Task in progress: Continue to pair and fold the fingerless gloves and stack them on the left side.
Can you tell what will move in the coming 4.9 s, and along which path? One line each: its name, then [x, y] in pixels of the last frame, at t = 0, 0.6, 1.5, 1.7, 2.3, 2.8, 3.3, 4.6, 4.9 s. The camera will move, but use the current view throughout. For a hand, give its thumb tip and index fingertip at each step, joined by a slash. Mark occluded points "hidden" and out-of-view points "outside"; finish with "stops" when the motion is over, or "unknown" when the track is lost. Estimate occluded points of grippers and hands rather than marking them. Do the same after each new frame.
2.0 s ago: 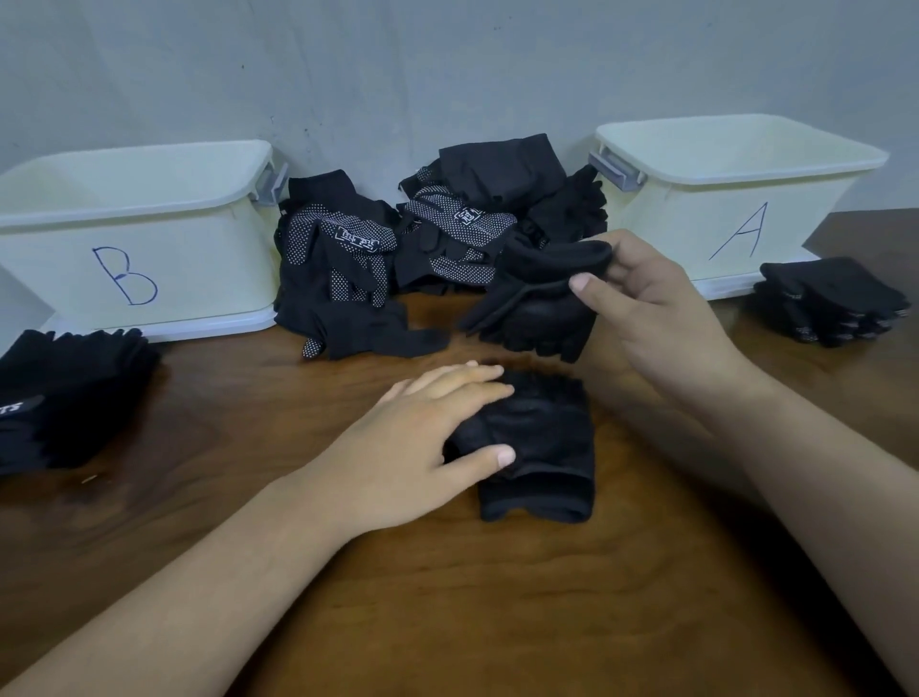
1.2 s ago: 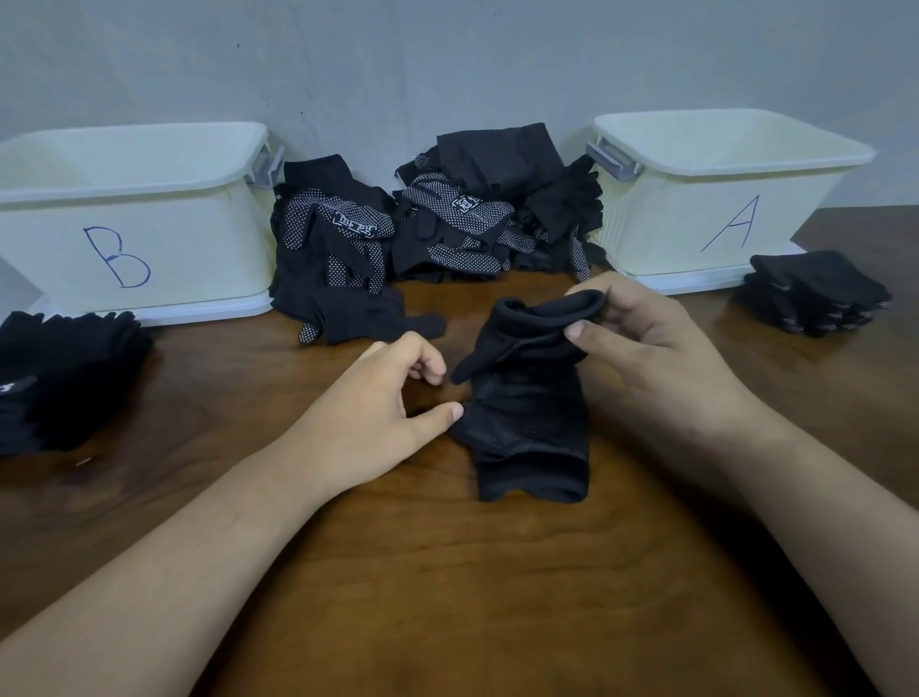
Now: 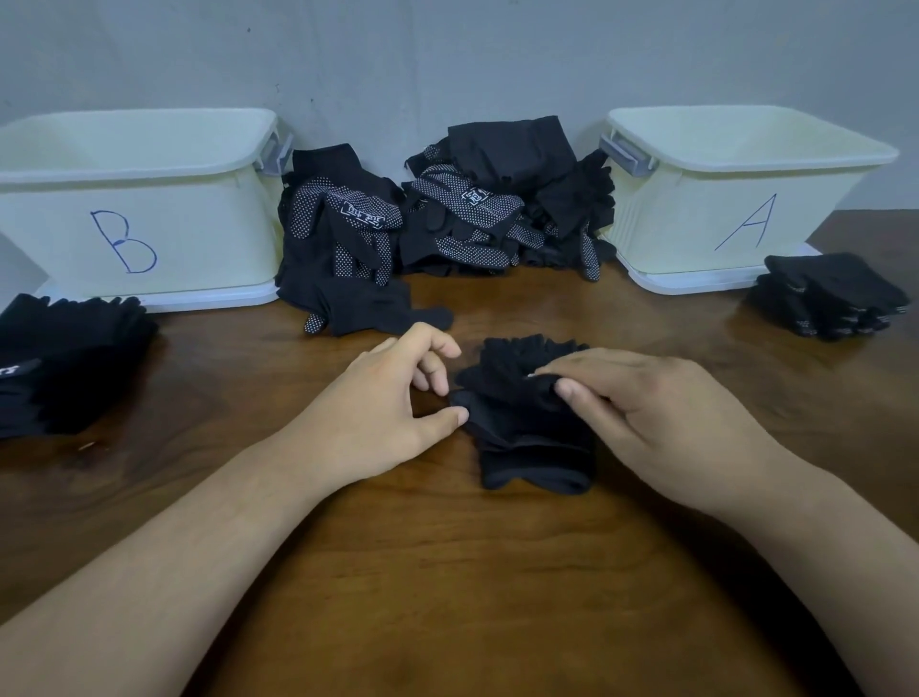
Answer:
black fingerless glove: [520, 388] [519, 395] [532, 405] [544, 406] [551, 426] stops
left hand: [466, 414]/[457, 358] [456, 393]/[465, 366] [498, 394]/[502, 435] [512, 421]/[498, 445] [520, 454]/[543, 394] [518, 453]/[528, 370] [520, 457]/[534, 376] [481, 368]/[477, 328] [484, 371]/[460, 388]
right hand: [566, 375]/[536, 370] [544, 405]/[533, 425] [560, 383]/[555, 420] [592, 345]/[590, 375] [592, 409]/[608, 382] [594, 370]/[617, 400] [602, 375]/[613, 392] [529, 443]/[538, 360] [526, 442]/[539, 361]

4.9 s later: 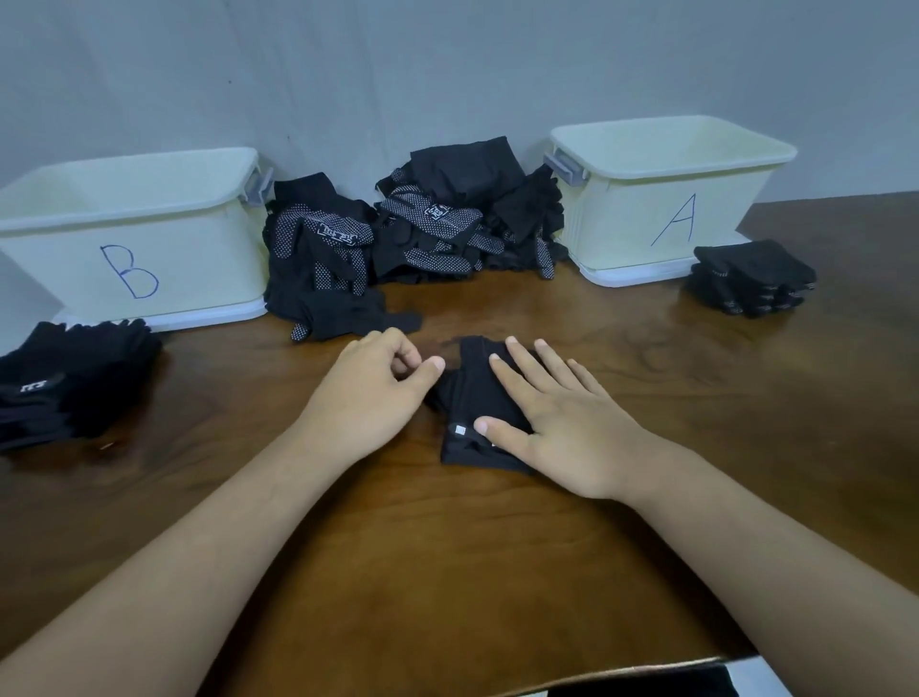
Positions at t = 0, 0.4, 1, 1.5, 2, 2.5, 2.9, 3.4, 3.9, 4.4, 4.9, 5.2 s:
black fingerless glove: [485, 398] [483, 399] [504, 398] [510, 390] [503, 390] [453, 332] [325, 307] [126, 334] outside [14, 333] [31, 347] [42, 351]
left hand: [443, 360]/[424, 376] [421, 369]/[408, 382] [488, 367]/[485, 366] [531, 396]/[488, 366] [506, 365]/[439, 306] [424, 312]/[397, 274] [250, 325]/[245, 295] outside outside outside outside/[12, 318] outside/[22, 331]
right hand: [479, 415]/[493, 349] [480, 416]/[492, 350] [501, 402]/[501, 347] [537, 371]/[550, 369] [555, 344]/[555, 353] [469, 364]/[479, 274] [353, 352]/[351, 234] [188, 401]/[184, 232] [27, 442]/[29, 308] [19, 323]/[64, 279] [31, 348]/[73, 297] [51, 361]/[81, 307]

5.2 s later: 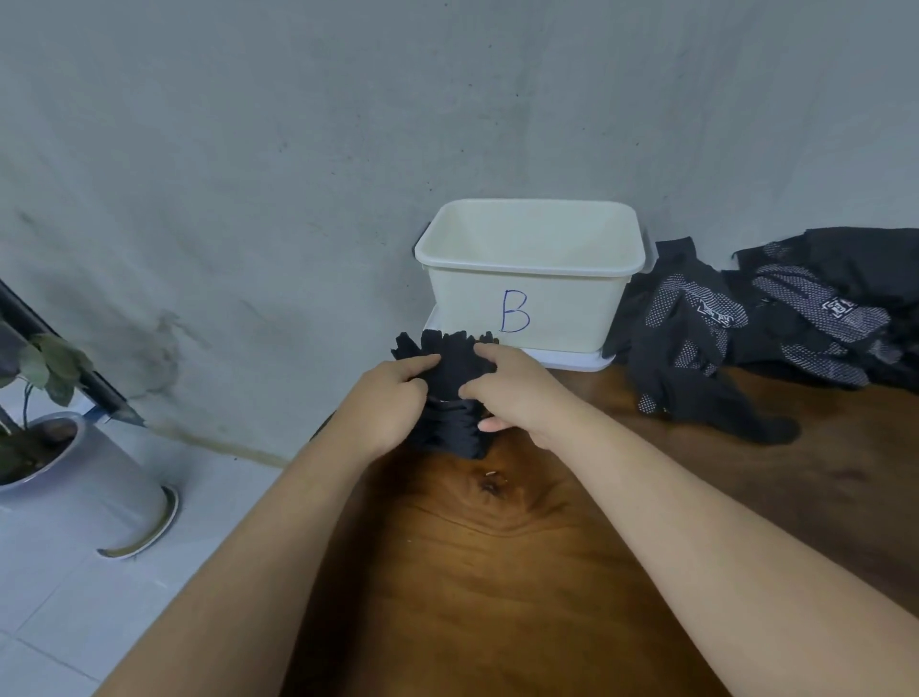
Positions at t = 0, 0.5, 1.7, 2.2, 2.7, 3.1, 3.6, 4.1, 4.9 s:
black fingerless glove: [449, 371] [454, 369] [469, 367] stops
black dotted full-finger glove: [709, 401] [709, 401] [709, 401] [729, 398] [788, 439] [777, 448] [768, 451] [776, 475] [771, 514]
left hand: [412, 381]/[439, 350] [421, 365]/[412, 335] [671, 425]/[671, 379] [697, 429]/[693, 373] [765, 429]/[763, 442] [744, 426]/[758, 436] [707, 421]/[684, 455] [758, 479]/[749, 481] [810, 556]/[753, 435]
right hand: [464, 386]/[474, 336] [487, 369]/[491, 340] [764, 445]/[756, 394] [771, 408]/[767, 410] [820, 387]/[787, 397] [809, 416]/[774, 413] [839, 414]/[822, 388] [844, 414]/[839, 399] [808, 516]/[773, 414]

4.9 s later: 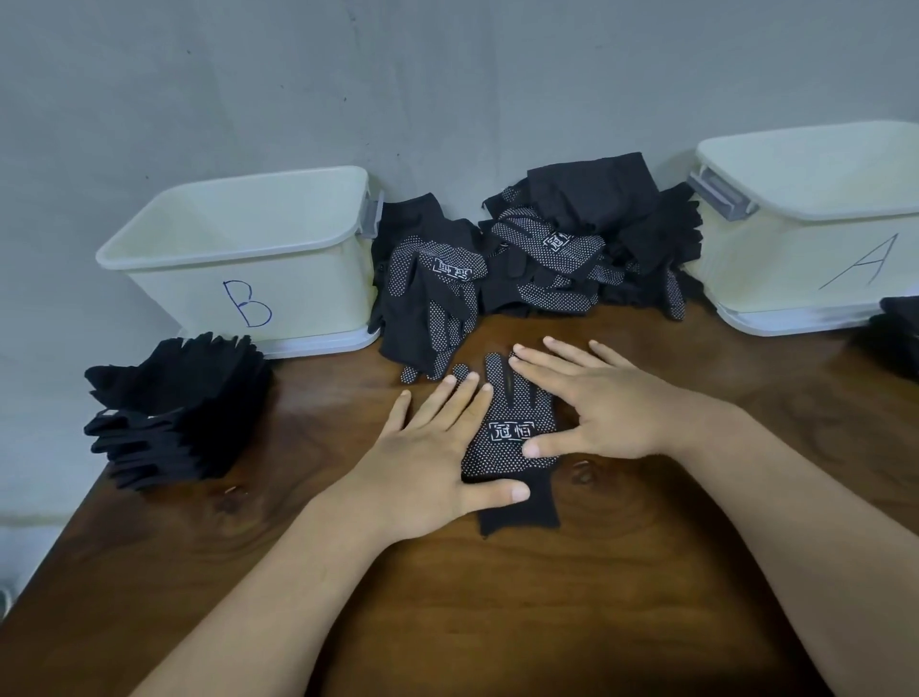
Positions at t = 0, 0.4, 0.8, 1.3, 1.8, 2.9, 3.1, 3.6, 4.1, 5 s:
black dotted full-finger glove: [437, 263] [437, 263] [437, 263] [437, 263] [437, 263] [441, 266] [442, 265] [484, 208] [519, 250] [521, 441]
left hand: [523, 486]/[489, 380] [518, 482]/[481, 372] [514, 503]/[480, 374] [514, 532]/[491, 385] [523, 487]/[509, 385] [462, 223]/[435, 218] [448, 220]/[449, 212] [450, 138]/[451, 126] [499, 180]/[500, 174] [500, 496]/[521, 483]
right hand: [526, 447]/[511, 355] [484, 443]/[479, 362] [498, 473]/[495, 351] [535, 513]/[523, 377] [530, 465]/[518, 381] [553, 403]/[542, 351] [556, 400]/[545, 347] [574, 385]/[563, 340] [600, 355]/[587, 322] [552, 443]/[531, 423]

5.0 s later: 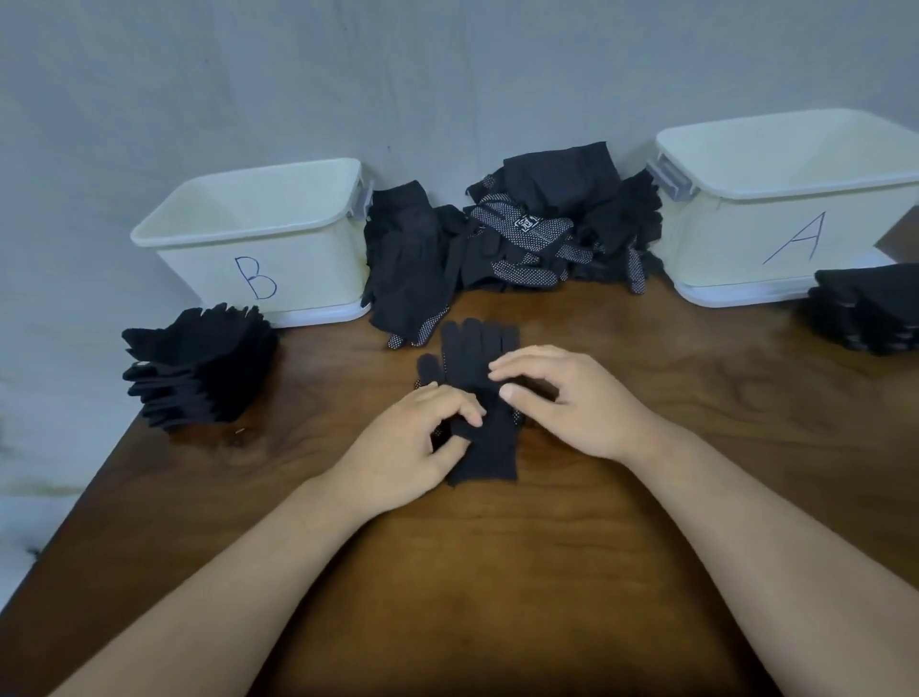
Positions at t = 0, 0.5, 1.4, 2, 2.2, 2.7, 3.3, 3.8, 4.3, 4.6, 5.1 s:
black dotted full-finger glove: [481, 391] [470, 368] [473, 379] [472, 382] [472, 379] [472, 392] stops
left hand: [462, 436]/[479, 424] [452, 420]/[441, 361] [427, 404]/[431, 399] [428, 410]/[434, 389] [430, 412]/[435, 395] [416, 400]/[428, 391] [454, 433]/[455, 410] [453, 433]/[455, 409] [444, 409]/[452, 393] [443, 349]/[444, 338] [460, 328]/[462, 331]
right hand: [505, 390]/[491, 376] [489, 403]/[486, 399] [490, 412]/[489, 416] [473, 430]/[453, 413] [483, 413]/[464, 397] [459, 455]/[454, 416] [472, 427]/[451, 385] [463, 384]/[438, 359] [530, 335]/[512, 316] [507, 403]/[495, 381] [510, 407]/[494, 376]

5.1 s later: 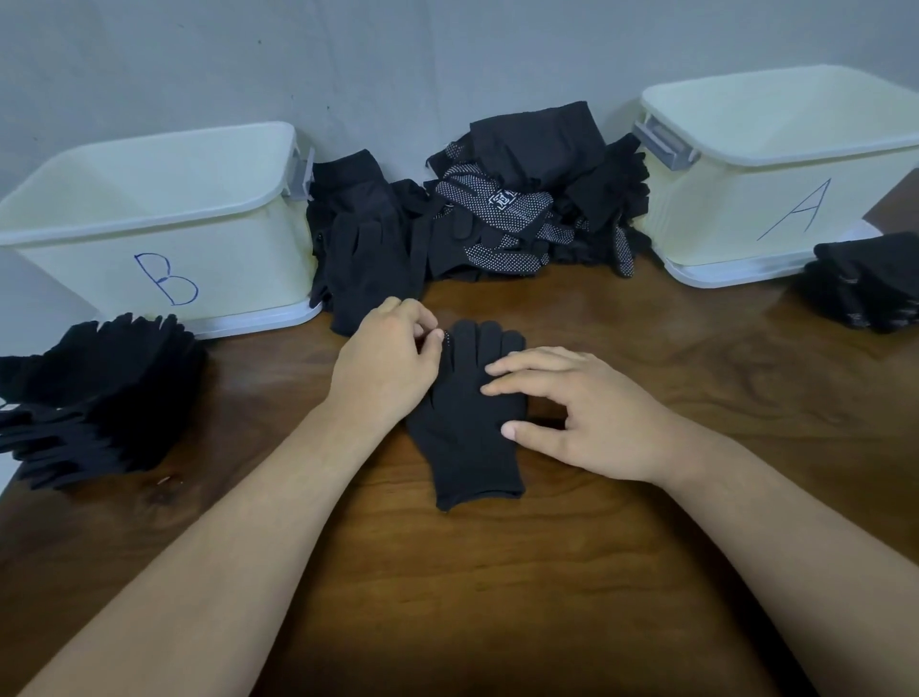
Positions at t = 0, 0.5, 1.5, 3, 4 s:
black dotted full-finger glove: [467, 414] [466, 413] [479, 405] [475, 397] [466, 410]
left hand: [434, 328]/[437, 331] [426, 324]/[428, 329] [466, 316]/[467, 303] [441, 480]/[457, 448] [453, 419]/[446, 398]
right hand: [504, 423]/[481, 385] [509, 423]/[486, 391] [522, 357]/[508, 328] [485, 457]/[490, 454] [488, 411]/[510, 429]

